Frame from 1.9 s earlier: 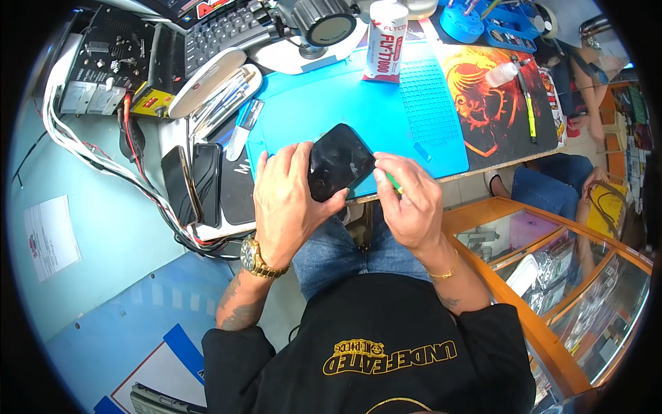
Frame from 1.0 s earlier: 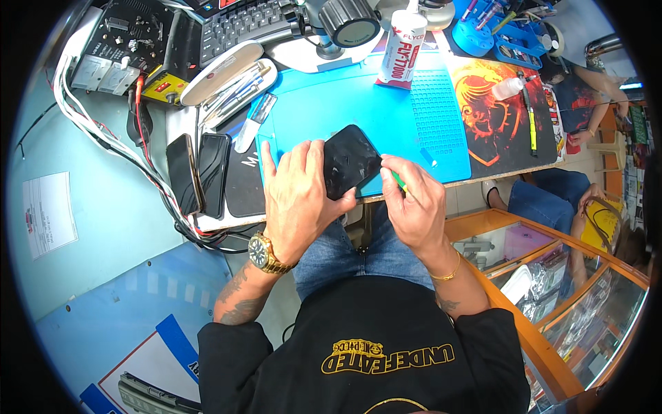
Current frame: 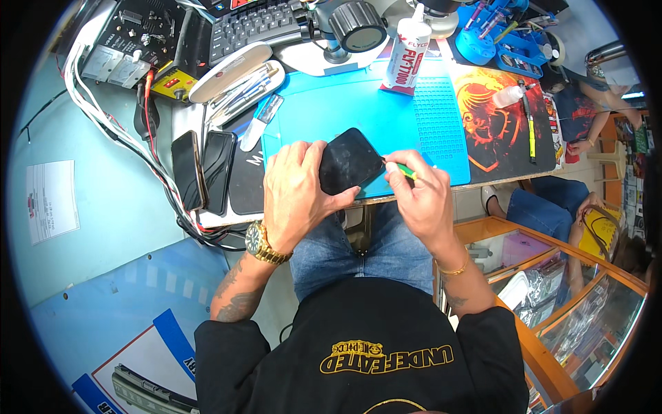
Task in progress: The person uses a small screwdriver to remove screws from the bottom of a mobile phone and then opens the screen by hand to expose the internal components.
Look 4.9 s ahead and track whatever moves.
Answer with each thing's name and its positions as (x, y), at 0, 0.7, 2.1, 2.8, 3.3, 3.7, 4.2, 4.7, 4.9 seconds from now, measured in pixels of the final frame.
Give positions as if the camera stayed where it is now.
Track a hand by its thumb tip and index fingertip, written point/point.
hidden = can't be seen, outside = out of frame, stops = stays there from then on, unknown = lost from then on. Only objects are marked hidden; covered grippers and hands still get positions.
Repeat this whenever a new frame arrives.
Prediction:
green-handled pry knife: (408, 172) (406, 171) (414, 174) (409, 181) (418, 170) (410, 186) (414, 177) (408, 179) (415, 170)
right hand: (391, 162)/(393, 162) (389, 165)/(392, 162) (396, 170)/(391, 161) (390, 174)/(391, 168) (397, 162)/(394, 161) (390, 176)/(391, 169) (395, 169)/(393, 167) (391, 171)/(391, 164) (393, 163)/(391, 162)

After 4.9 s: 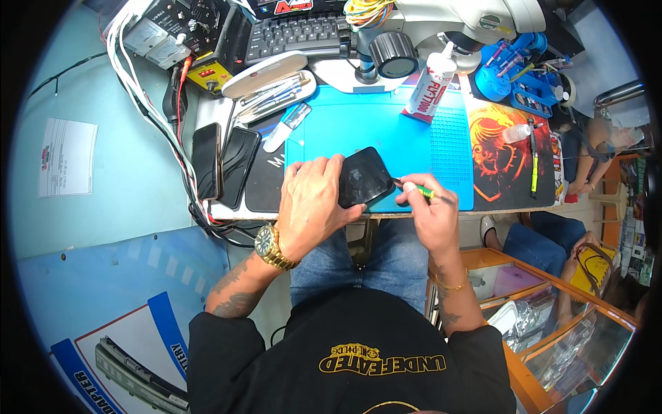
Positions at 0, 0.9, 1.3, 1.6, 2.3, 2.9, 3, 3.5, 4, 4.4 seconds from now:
black smartphone: (348, 184) (346, 181) (343, 188) (342, 185) (362, 164) (359, 167) (360, 168) (358, 160) stops
green-handled pry knife: (424, 191) (454, 217) (371, 227) (353, 218) (355, 202) (354, 213) (360, 213) (430, 147) (427, 140) (430, 139)
left hand: (355, 206)/(343, 160) (357, 205)/(335, 158) (352, 188)/(332, 152) (354, 175)/(337, 148) (380, 141)/(369, 135) (369, 145)/(357, 134) (360, 153)/(355, 132) (327, 151)/(325, 127) (319, 157)/(313, 117) (330, 152)/(320, 125)
right hand: (406, 183)/(403, 182) (432, 206)/(426, 197) (351, 223)/(354, 226) (333, 212)/(331, 222) (339, 190)/(334, 195) (336, 204)/(325, 211) (344, 207)/(332, 210) (407, 146)/(408, 133) (405, 140)/(407, 136) (408, 139)/(408, 132)

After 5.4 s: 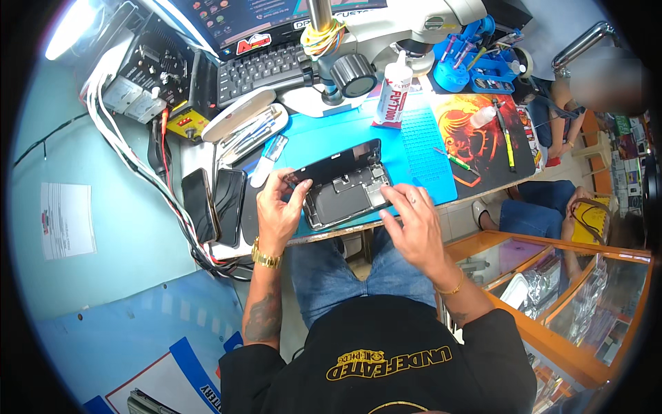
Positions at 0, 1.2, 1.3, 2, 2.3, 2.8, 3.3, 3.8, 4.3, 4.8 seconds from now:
gray precision screwdriver: hidden hidden hidden (241, 135) (343, 206) (401, 192) (405, 172) (403, 174) (403, 179) (392, 178)
left hand: (307, 182)/(295, 174) (317, 171)/(302, 157) (317, 171)/(303, 157) (316, 170)/(302, 153) (309, 172)/(297, 165) (306, 182)/(292, 171) (305, 175)/(291, 164) (303, 180)/(288, 167) (300, 184)/(286, 174) (304, 179)/(292, 169)
right hand: (386, 211)/(388, 183) (264, 137)/(255, 129) (265, 137)/(255, 128) (247, 118)/(219, 102) (346, 216)/(337, 194) (396, 193)/(390, 185) (406, 177)/(394, 156) (405, 180)/(389, 149) (406, 186)/(391, 134) (398, 183)/(372, 134)

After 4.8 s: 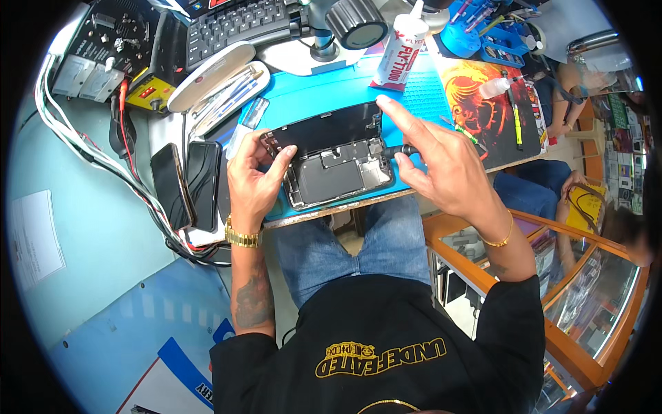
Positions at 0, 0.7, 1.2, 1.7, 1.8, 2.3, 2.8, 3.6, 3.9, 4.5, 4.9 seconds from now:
gray precision screwdriver: (401, 150) (382, 150) (382, 140) (381, 132) (375, 123) (380, 127) (381, 125) (390, 130) (450, 143) (458, 166) (453, 165)
left hand: (291, 148)/(277, 136) (291, 147)/(277, 136) (297, 138)/(284, 123) (297, 137)/(284, 123) (294, 136)/(281, 125) (297, 136)/(284, 121) (295, 131)/(282, 123) (289, 132)/(277, 121) stops
right hand: (406, 156)/(381, 96) (394, 159)/(360, 114) (369, 149)/(362, 123) (368, 138)/(364, 115) (371, 136)/(367, 111) (372, 141)/(367, 113) (370, 138)/(373, 114) (388, 139)/(384, 125) (449, 149)/(449, 133) (458, 172)/(461, 161) (450, 174)/(446, 141)

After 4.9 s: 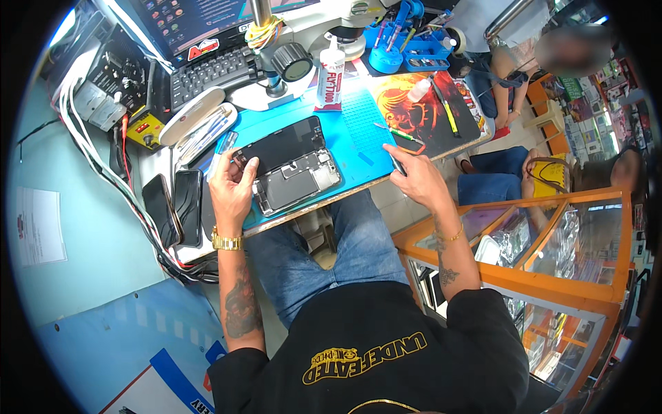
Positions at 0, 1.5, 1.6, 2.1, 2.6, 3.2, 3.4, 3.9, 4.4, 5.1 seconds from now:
gray precision screwdriver: (397, 164) (322, 153) (322, 152) (321, 152) (296, 142) (295, 145) (297, 146) (320, 138) (345, 130) (404, 164)
right hand: (396, 171)/(387, 146) (322, 159)/(323, 151) (322, 160)/(322, 151) (320, 159)/(319, 151) (301, 150)/(288, 140) (303, 151)/(291, 142) (304, 155)/(291, 144) (298, 156)/(288, 146) (336, 142)/(335, 131) (401, 167)/(405, 163)

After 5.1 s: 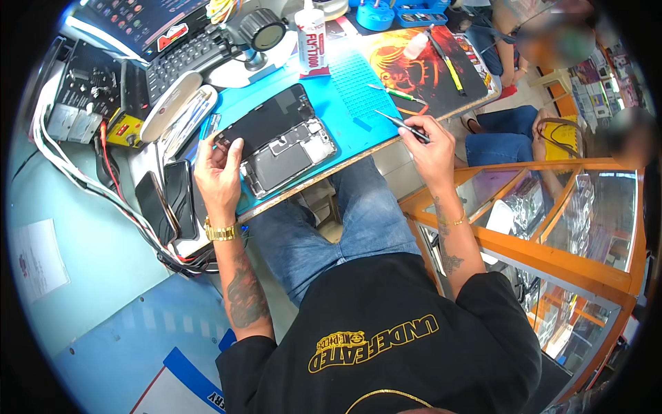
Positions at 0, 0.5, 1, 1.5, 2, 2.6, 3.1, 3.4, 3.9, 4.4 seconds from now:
gray precision screwdriver: (405, 126) (397, 128) (393, 139) (367, 123) (362, 122) (354, 127) (369, 125) (357, 134) (353, 121) (456, 135)
right hand: (402, 131)/(407, 125) (397, 134)/(388, 115) (395, 151)/(383, 121) (365, 128)/(360, 107) (368, 120)/(355, 97) (364, 120)/(352, 97) (366, 131)/(360, 96) (365, 130)/(358, 100) (362, 115)/(357, 94) (443, 133)/(459, 124)

